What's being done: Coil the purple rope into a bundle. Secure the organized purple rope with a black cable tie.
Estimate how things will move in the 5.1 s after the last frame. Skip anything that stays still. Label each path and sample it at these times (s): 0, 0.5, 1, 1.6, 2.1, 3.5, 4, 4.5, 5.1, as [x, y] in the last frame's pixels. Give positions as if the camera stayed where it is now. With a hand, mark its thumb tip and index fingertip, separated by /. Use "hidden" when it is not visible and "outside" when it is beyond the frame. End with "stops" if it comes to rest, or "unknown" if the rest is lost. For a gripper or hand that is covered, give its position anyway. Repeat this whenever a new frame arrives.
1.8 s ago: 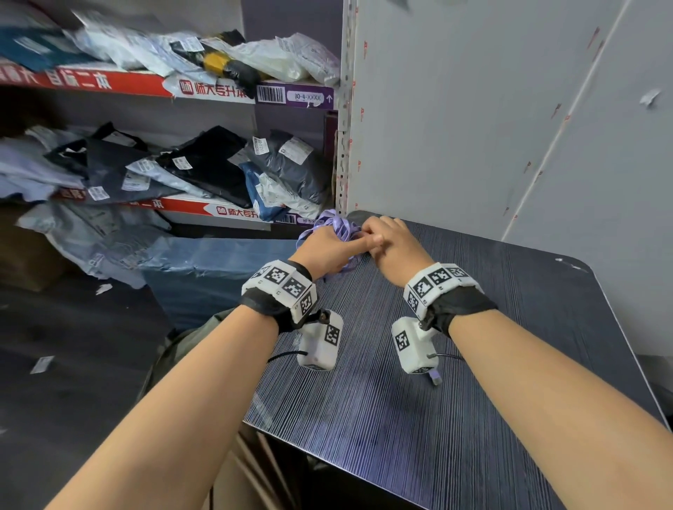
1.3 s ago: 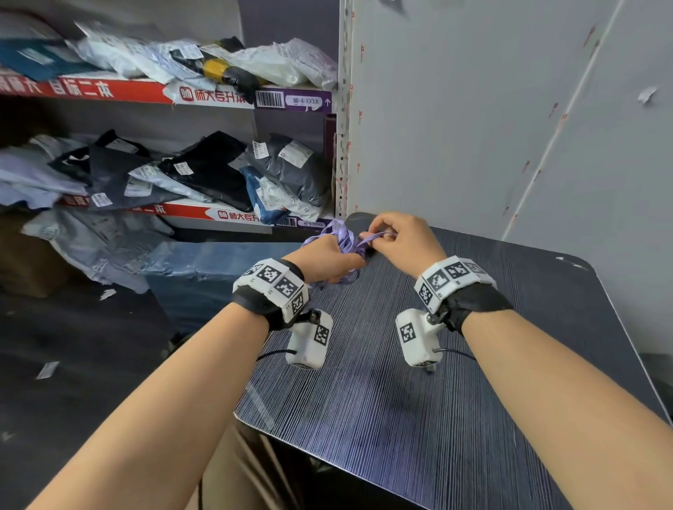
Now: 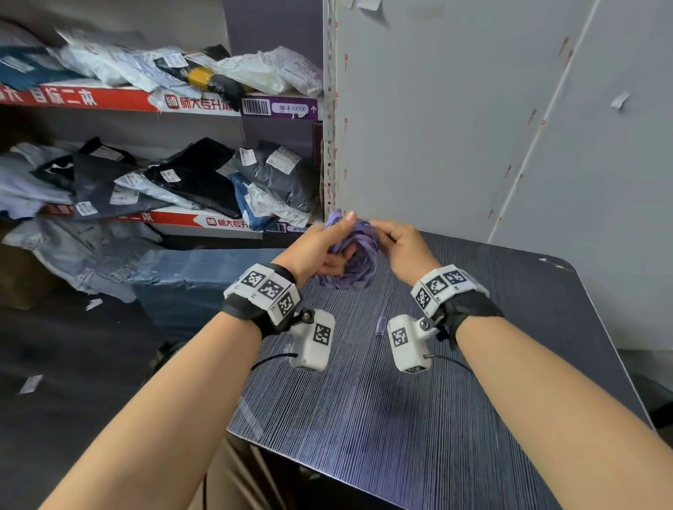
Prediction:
purple rope: [353, 250] [356, 230] [307, 217] [343, 265] [343, 301] [373, 285] [374, 274] [374, 274] [373, 286]
black cable tie: [351, 235] [351, 235] [351, 235] [351, 235] [351, 235] [351, 235] [359, 224] [364, 233] [361, 253]
left hand: [355, 213]/[347, 246] [352, 195]/[346, 230] [353, 211]/[337, 217] [347, 211]/[372, 255] [395, 260]/[365, 283] [372, 253]/[359, 263] [352, 242]/[352, 223] [356, 250]/[359, 251] [362, 257]/[361, 253]
right hand: [368, 230]/[355, 228] [370, 245]/[357, 250] [338, 278]/[334, 272] [337, 275]/[346, 238] [357, 300]/[334, 261] [384, 270]/[382, 272] [385, 260]/[382, 261] [385, 260]/[384, 262] [395, 273]/[374, 262]

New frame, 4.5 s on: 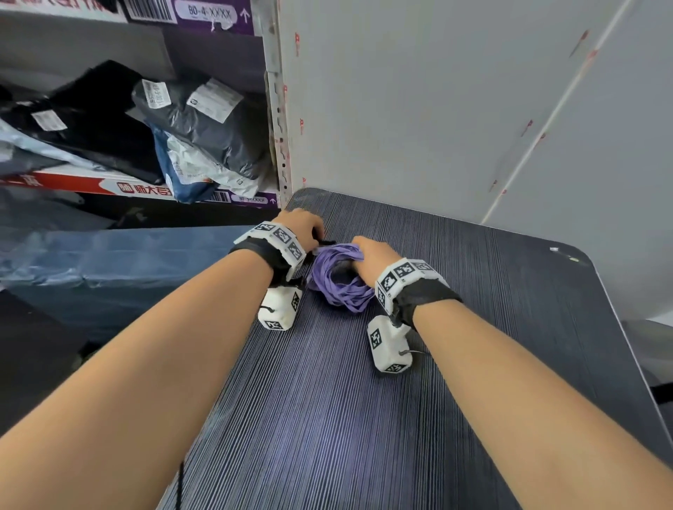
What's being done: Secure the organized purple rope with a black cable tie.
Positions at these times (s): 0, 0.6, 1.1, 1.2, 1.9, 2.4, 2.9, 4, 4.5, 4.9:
purple rope: [341, 277] [334, 323] [322, 375] [323, 375] [398, 332] [421, 330] [428, 333] [440, 335] [403, 341] [358, 363]
black cable tie: [321, 237] [297, 334] outside outside [247, 492] [290, 407] [294, 401] [305, 395] [251, 407] [306, 451]
left hand: [316, 240]/[321, 240] [317, 278]/[316, 266] [308, 318]/[321, 314] [306, 333]/[318, 326] [294, 312]/[253, 339] [255, 301]/[247, 304] [244, 292]/[234, 313] [226, 269]/[226, 300] [264, 256]/[262, 254] [338, 314]/[343, 302]
right hand: [356, 258]/[354, 260] [368, 306]/[335, 287] [373, 350]/[323, 326] [375, 352]/[321, 327] [451, 326]/[420, 296] [471, 327]/[446, 309] [477, 332]/[456, 313] [485, 336]/[469, 319] [448, 334]/[422, 308] [399, 349]/[361, 323]

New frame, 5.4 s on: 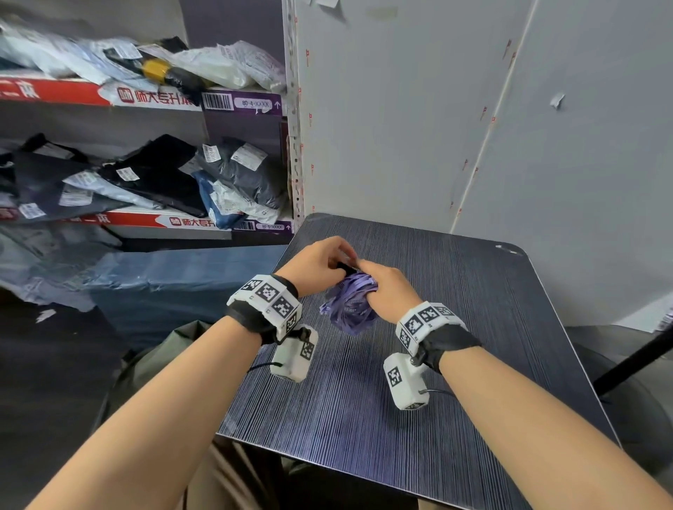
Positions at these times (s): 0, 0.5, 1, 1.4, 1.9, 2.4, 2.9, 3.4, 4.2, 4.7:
purple rope: [350, 302] [353, 304] [346, 314] [342, 312] [339, 314] [333, 305] [338, 304] [339, 306] [357, 323] [347, 315]
black cable tie: [346, 269] hidden hidden hidden [341, 314] [333, 304] [339, 296] [344, 301] [353, 293] [351, 295]
left hand: [342, 271]/[355, 260] [359, 299]/[354, 271] [351, 303]/[350, 284] [335, 299]/[340, 291] [340, 314]/[339, 310] [327, 296]/[323, 303] [330, 296]/[332, 296] [333, 294]/[335, 293] [346, 306]/[347, 303] [350, 301]/[347, 283]
right hand: [374, 290]/[347, 261] [365, 287]/[348, 275] [357, 303]/[359, 304] [343, 306]/[338, 279] [340, 299]/[335, 287] [339, 297]/[340, 305] [352, 300]/[344, 303] [347, 308]/[348, 301] [349, 274]/[345, 268] [355, 280]/[346, 272]

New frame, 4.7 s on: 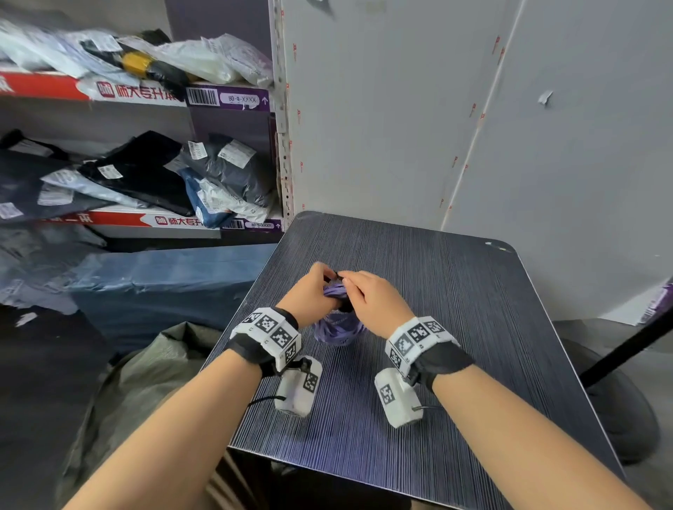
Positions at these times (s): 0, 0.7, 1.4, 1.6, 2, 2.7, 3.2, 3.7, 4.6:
black cable tie: [342, 294] [353, 294] [347, 299] [347, 306] [347, 304] [351, 300] [353, 291] [350, 283] [346, 284]
left hand: [341, 300]/[337, 283] [343, 294]/[346, 277] [342, 305]/[336, 301] [342, 304]/[338, 302] [337, 307]/[340, 300] [359, 318]/[348, 303] [355, 292]/[342, 300] [343, 271]/[338, 291] [344, 280]/[330, 289]
right hand: [345, 279]/[337, 271] [347, 304]/[344, 284] [355, 294]/[340, 281] [355, 296]/[342, 283] [356, 297]/[339, 282] [355, 304]/[341, 287] [357, 298]/[345, 288] [353, 290]/[351, 270] [345, 265]/[350, 248]

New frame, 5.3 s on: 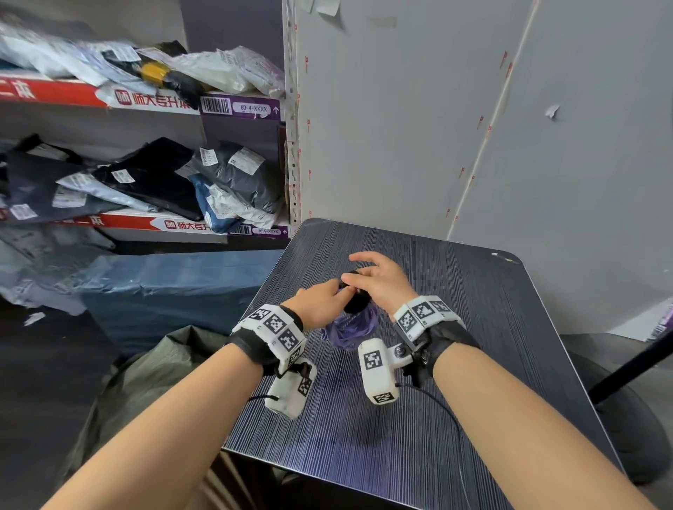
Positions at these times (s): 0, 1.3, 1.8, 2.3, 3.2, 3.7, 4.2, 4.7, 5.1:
purple rope: [350, 321] [339, 309] [346, 322] [349, 322] [349, 325] [349, 325] [338, 322] [335, 315] [324, 313]
black cable tie: [355, 298] [350, 285] [358, 292] [357, 290] [357, 290] [355, 292] [357, 285] [349, 274] [335, 277]
left hand: [354, 282]/[345, 298] [350, 277]/[349, 285] [362, 297]/[354, 294] [358, 293]/[358, 288] [363, 300]/[362, 296] [359, 312]/[376, 302] [351, 301]/[356, 295] [340, 288]/[338, 279] [328, 284]/[315, 292]
right hand: [342, 276]/[348, 257] [345, 292]/[350, 264] [347, 310]/[347, 287] [347, 309]/[345, 288] [359, 299]/[346, 266] [354, 276]/[350, 261] [359, 270]/[363, 272] [370, 262]/[364, 265] [349, 267]/[353, 274]

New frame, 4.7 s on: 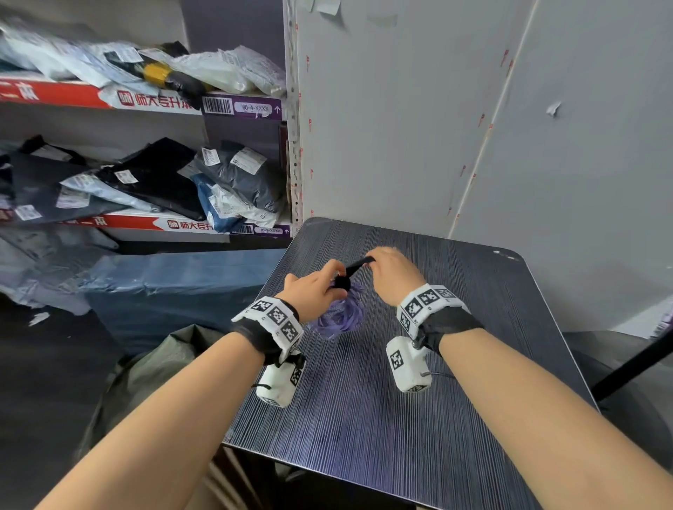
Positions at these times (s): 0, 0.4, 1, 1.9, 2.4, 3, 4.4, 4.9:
purple rope: [338, 312] [326, 310] [341, 297] [327, 268] [327, 262] [356, 304] [360, 323] [357, 322]
black cable tie: [351, 272] [337, 275] [345, 276] [328, 267] [324, 272] [358, 291] [376, 285] [367, 278]
left hand: [342, 286]/[340, 277] [330, 282]/[317, 290] [342, 275]/[341, 277] [317, 251]/[307, 255] [316, 248]/[309, 251] [365, 287]/[366, 272] [372, 312]/[381, 285] [364, 308]/[352, 291]
right hand: [372, 260]/[366, 263] [351, 265]/[355, 272] [348, 294]/[348, 292] [359, 283]/[360, 291] [343, 308]/[347, 300] [358, 291]/[352, 263] [370, 272]/[384, 244] [363, 270]/[362, 258]

